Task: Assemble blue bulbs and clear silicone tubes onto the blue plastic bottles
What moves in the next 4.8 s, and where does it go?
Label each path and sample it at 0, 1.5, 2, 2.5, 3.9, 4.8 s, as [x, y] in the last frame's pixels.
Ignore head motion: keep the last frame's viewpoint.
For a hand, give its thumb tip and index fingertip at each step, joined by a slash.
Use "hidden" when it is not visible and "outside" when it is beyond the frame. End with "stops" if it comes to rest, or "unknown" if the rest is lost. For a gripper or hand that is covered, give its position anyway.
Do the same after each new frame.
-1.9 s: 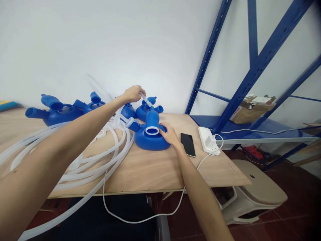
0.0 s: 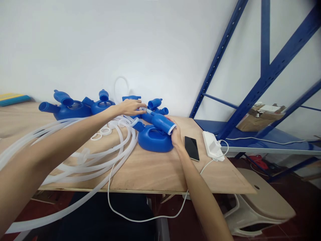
blue bulb with handle: [161, 123] hidden hidden hidden [159, 125] [156, 129]
clear silicone tube: [120, 78] [131, 86] [119, 85] [117, 84] [117, 84] [114, 84]
left hand: [145, 112]/[146, 109] [152, 123]/[132, 130] [157, 115]/[137, 121] [146, 111]/[135, 118] [141, 118]/[141, 126] [138, 124]/[130, 125]

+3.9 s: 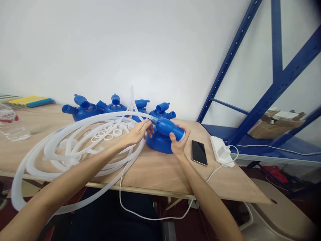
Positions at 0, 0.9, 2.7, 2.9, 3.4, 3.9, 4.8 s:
blue bulb with handle: [169, 129] [165, 132] [190, 122] [197, 122] [202, 125] [208, 128] [200, 131]
clear silicone tube: [132, 90] [130, 91] [152, 86] [158, 88] [164, 145] [172, 221] [163, 229]
left hand: [153, 122]/[151, 128] [149, 126]/[142, 127] [119, 103]/[118, 101] [134, 93]/[139, 90] [116, 133]/[114, 131] unknown
right hand: [171, 132]/[179, 127] [165, 141]/[173, 137] [199, 124]/[196, 124] [207, 126]/[198, 123] unknown

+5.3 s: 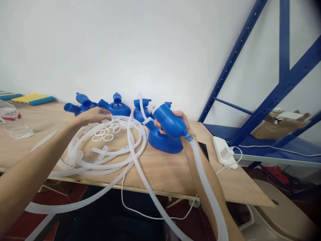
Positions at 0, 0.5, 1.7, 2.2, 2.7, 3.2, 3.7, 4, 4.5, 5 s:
blue bulb with handle: [170, 121] [141, 128] [131, 109] [139, 109] [131, 117] [131, 115] [129, 117] [130, 117] stops
clear silicone tube: [161, 210] [153, 197] [181, 200] [182, 200] [176, 206] [180, 208] [178, 217] [173, 223] [168, 225] [167, 225]
translucent plastic cap: [122, 123] [135, 112] [109, 100] [114, 106] [109, 107] [104, 107] [107, 106] stops
right hand: [170, 109]/[156, 115] [131, 124]/[128, 104] [125, 121]/[139, 92] [131, 125]/[145, 91] [125, 133]/[135, 96] [124, 131]/[135, 95] [125, 134]/[133, 96] [126, 133]/[133, 96] [124, 132]/[133, 96] [125, 130]/[133, 95]

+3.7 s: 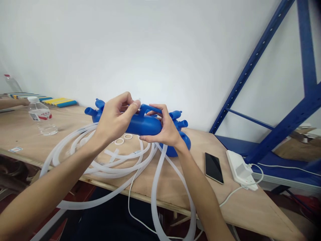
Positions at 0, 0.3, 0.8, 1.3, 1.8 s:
clear silicone tube: [191, 231] [185, 237] [181, 238] [180, 238] [178, 239]
left hand: [142, 103]/[133, 111] [143, 108]/[143, 101] [141, 106]/[146, 101] [137, 102]/[141, 101] [141, 107]/[145, 107]

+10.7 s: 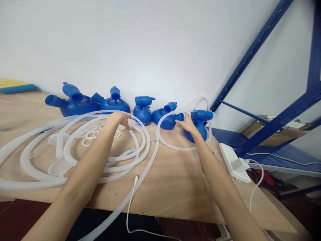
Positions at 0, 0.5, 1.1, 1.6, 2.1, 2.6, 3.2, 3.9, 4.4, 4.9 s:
clear silicone tube: [176, 147] [176, 147] [176, 149] [185, 169] stops
blue plastic bottle: [164, 120] [161, 123] [161, 124] [160, 124] [157, 128] [159, 129] [159, 132] [164, 135] stops
blue bulb with handle: [170, 107] [167, 108] [163, 108] [165, 108] [162, 110] [160, 112] [164, 115] [166, 117] stops
white plastic ring: hidden hidden [115, 134] [128, 126] [146, 116] [150, 121] [149, 123] [150, 121] [150, 120] [147, 117]
left hand: [129, 130]/[130, 120] [133, 126]/[132, 121] [116, 133]/[114, 127] [117, 138]/[118, 134] [147, 120]/[141, 117] [151, 128]/[152, 117] [146, 127]/[153, 119] [155, 124]/[158, 117] [153, 121]/[151, 111] [117, 130]/[107, 125]
right hand: [176, 120]/[182, 112] [166, 121]/[169, 111] [169, 114]/[168, 111] [159, 132]/[162, 115] [152, 128]/[156, 118] [170, 108]/[172, 105] [161, 131]/[165, 114] [162, 131]/[165, 123] [162, 126]/[162, 119] [162, 130]/[166, 108]

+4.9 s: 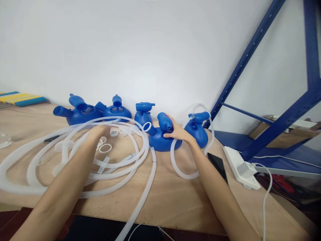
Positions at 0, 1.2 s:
blue bulb with handle: [165, 123] [179, 111]
left hand: [118, 136]/[109, 132] [154, 105]/[154, 95]
right hand: [162, 134]/[166, 113] [190, 110]/[179, 101]

